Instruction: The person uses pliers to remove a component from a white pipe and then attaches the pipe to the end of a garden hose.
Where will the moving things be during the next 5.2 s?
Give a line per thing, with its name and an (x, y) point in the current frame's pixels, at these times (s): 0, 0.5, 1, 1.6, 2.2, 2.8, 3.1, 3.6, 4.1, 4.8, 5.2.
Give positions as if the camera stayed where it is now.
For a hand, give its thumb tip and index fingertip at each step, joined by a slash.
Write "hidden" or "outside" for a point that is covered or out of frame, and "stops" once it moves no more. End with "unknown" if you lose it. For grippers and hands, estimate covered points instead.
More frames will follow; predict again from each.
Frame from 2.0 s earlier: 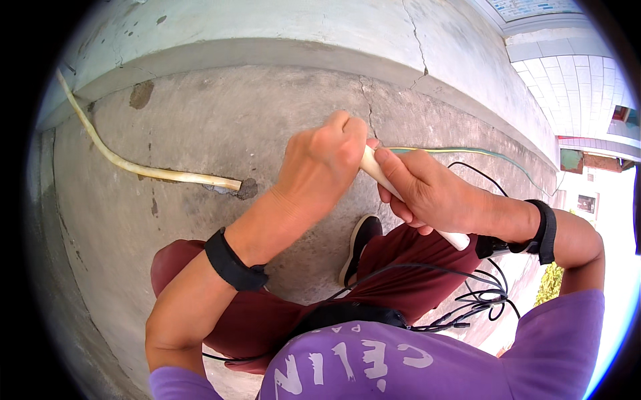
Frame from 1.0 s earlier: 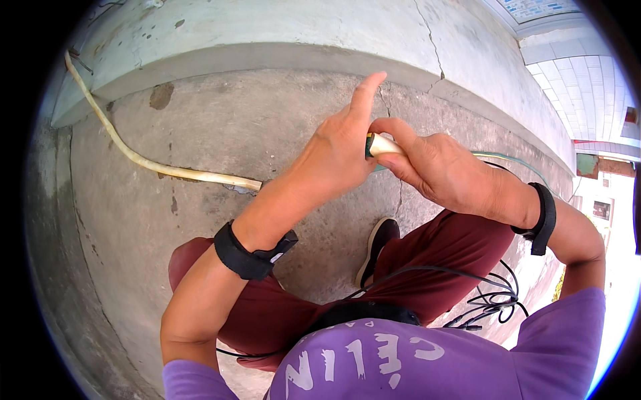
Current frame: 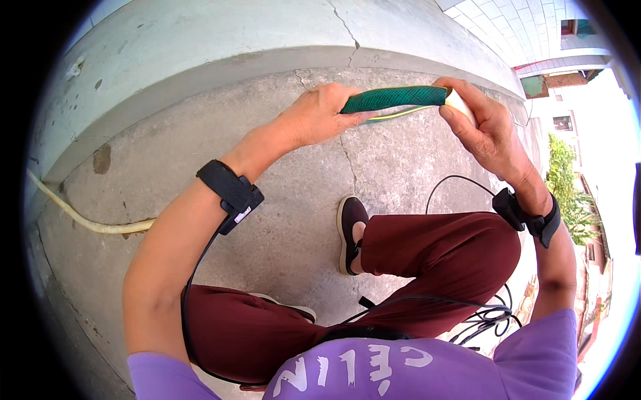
short white pipe: (462, 108) (482, 181) (484, 194) (484, 203) (445, 187) (438, 194) (438, 194) (445, 194) (444, 202) (436, 207) (431, 206)
green garden hose with yellow stripe: (393, 98) (436, 180) (471, 162) (479, 153) (435, 144) (425, 146) (426, 145) (441, 153) (440, 153) (431, 155) (415, 153)
left hand: (373, 117)/(362, 111) (434, 201)/(423, 194) (472, 203)/(463, 198) (478, 212)/(469, 207) (437, 191)/(430, 188) (424, 183)/(429, 178) (424, 180)/(431, 176) (446, 206)/(440, 196) (441, 210)/(439, 193) (440, 221)/(432, 209) (424, 208)/(423, 202)
right hand: (443, 112)/(437, 89) (471, 187)/(461, 165) (481, 198)/(478, 183) (483, 211)/(485, 199) (447, 192)/(453, 188) (440, 200)/(439, 198) (440, 201)/(437, 201) (446, 201)/(451, 195) (443, 208)/(450, 201) (439, 207)/(445, 202) (434, 208)/(438, 203)

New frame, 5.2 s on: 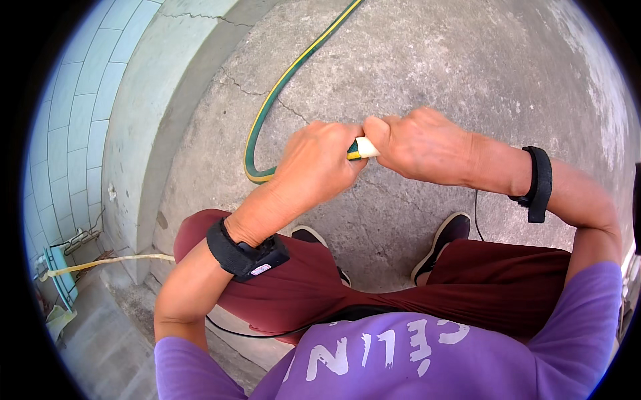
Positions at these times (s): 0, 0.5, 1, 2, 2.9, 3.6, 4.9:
short white pipe: (370, 148) (360, 142) (351, 146) (386, 160) (380, 154) (374, 144) (374, 139)
green garden hose with yellow stripe: (269, 101) (262, 95) (268, 90) (263, 109) (265, 107) (266, 89) (272, 84)
left hand: (361, 156)/(355, 146) (339, 136)/(336, 131) (336, 133)/(333, 132) (381, 183)/(360, 177) (371, 181)/(364, 164) (364, 161)/(365, 135) (363, 158)/(366, 132)
right hand: (384, 146)/(385, 135) (380, 153)/(379, 141) (377, 162)/(376, 155) (397, 171)/(393, 159) (379, 156)/(396, 179) (371, 140)/(402, 166) (375, 139)/(395, 167)

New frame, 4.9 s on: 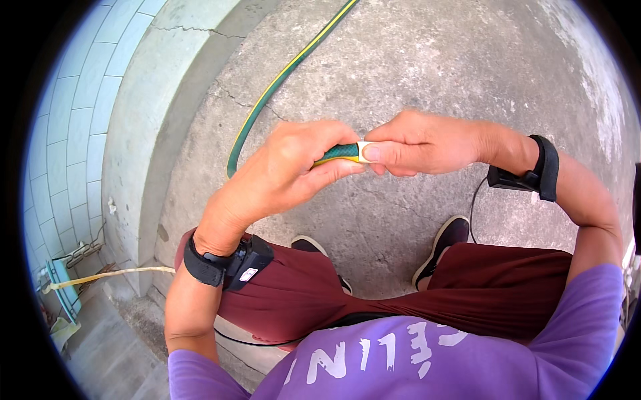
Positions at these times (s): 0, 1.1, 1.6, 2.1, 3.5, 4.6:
short white pipe: (366, 151) (371, 146) (375, 87) (394, 82) (317, 192) (344, 179)
green garden hose with yellow stripe: (262, 101) (265, 108) (274, 88) (287, 50) (248, 138) (251, 134)
left hand: (356, 170)/(358, 144) (354, 166)/(367, 94) (365, 137)/(345, 71) (371, 153)/(362, 115) (304, 224)/(286, 238) (347, 221)/(331, 207)
right hand: (367, 151)/(388, 177) (371, 169)/(377, 154) (344, 124)/(342, 101) (371, 117)/(364, 117) (320, 223)/(322, 220) (334, 219)/(334, 211)

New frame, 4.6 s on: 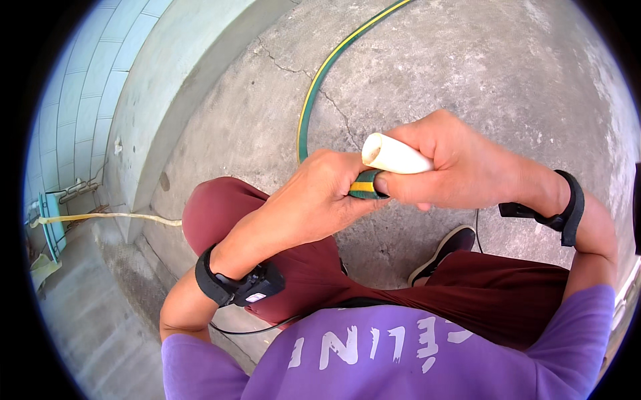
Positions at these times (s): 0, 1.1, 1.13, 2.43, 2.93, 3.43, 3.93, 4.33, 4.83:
short white pipe: (403, 157) (398, 179) (397, 181) (383, 174) (385, 178) (380, 176) (378, 183) (378, 185) (374, 188)
green garden hose with yellow stripe: (314, 88) (301, 94) (300, 94) (299, 110) (287, 118) (284, 122) (280, 123) (279, 123) (284, 118)
left hand: (388, 200)/(373, 183) (379, 190)/(376, 175) (381, 191)/(377, 176) (364, 184)/(358, 177) (358, 177)/(350, 172) (355, 176)/(349, 172) (354, 179)/(343, 175) (350, 181)/(346, 175) (349, 184)/(344, 181)
right hand: (384, 193)/(383, 186) (400, 200)/(422, 164) (400, 201)/(421, 165) (386, 175)/(395, 160) (385, 193)/(392, 176) (381, 188)/(384, 167) (376, 193)/(383, 186) (375, 197)/(382, 196) (374, 204)/(385, 204)

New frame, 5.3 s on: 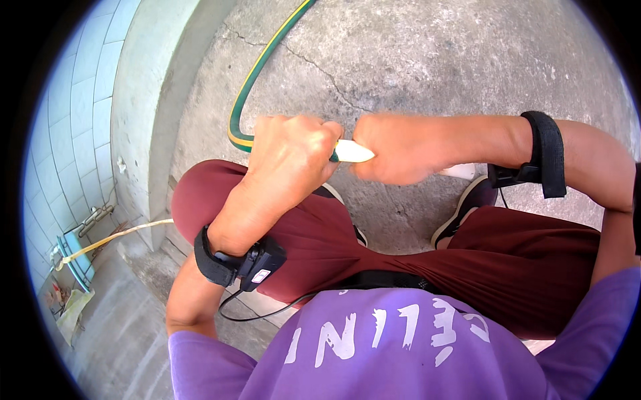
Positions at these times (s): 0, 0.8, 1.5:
short white pipe: (358, 152) (369, 115) (381, 156)
left hand: (329, 147)/(323, 146) (332, 116)/(326, 114) (330, 151)/(341, 139)
right hand: (357, 173)/(379, 171) (371, 145)/(385, 120) (374, 172)/(403, 164)

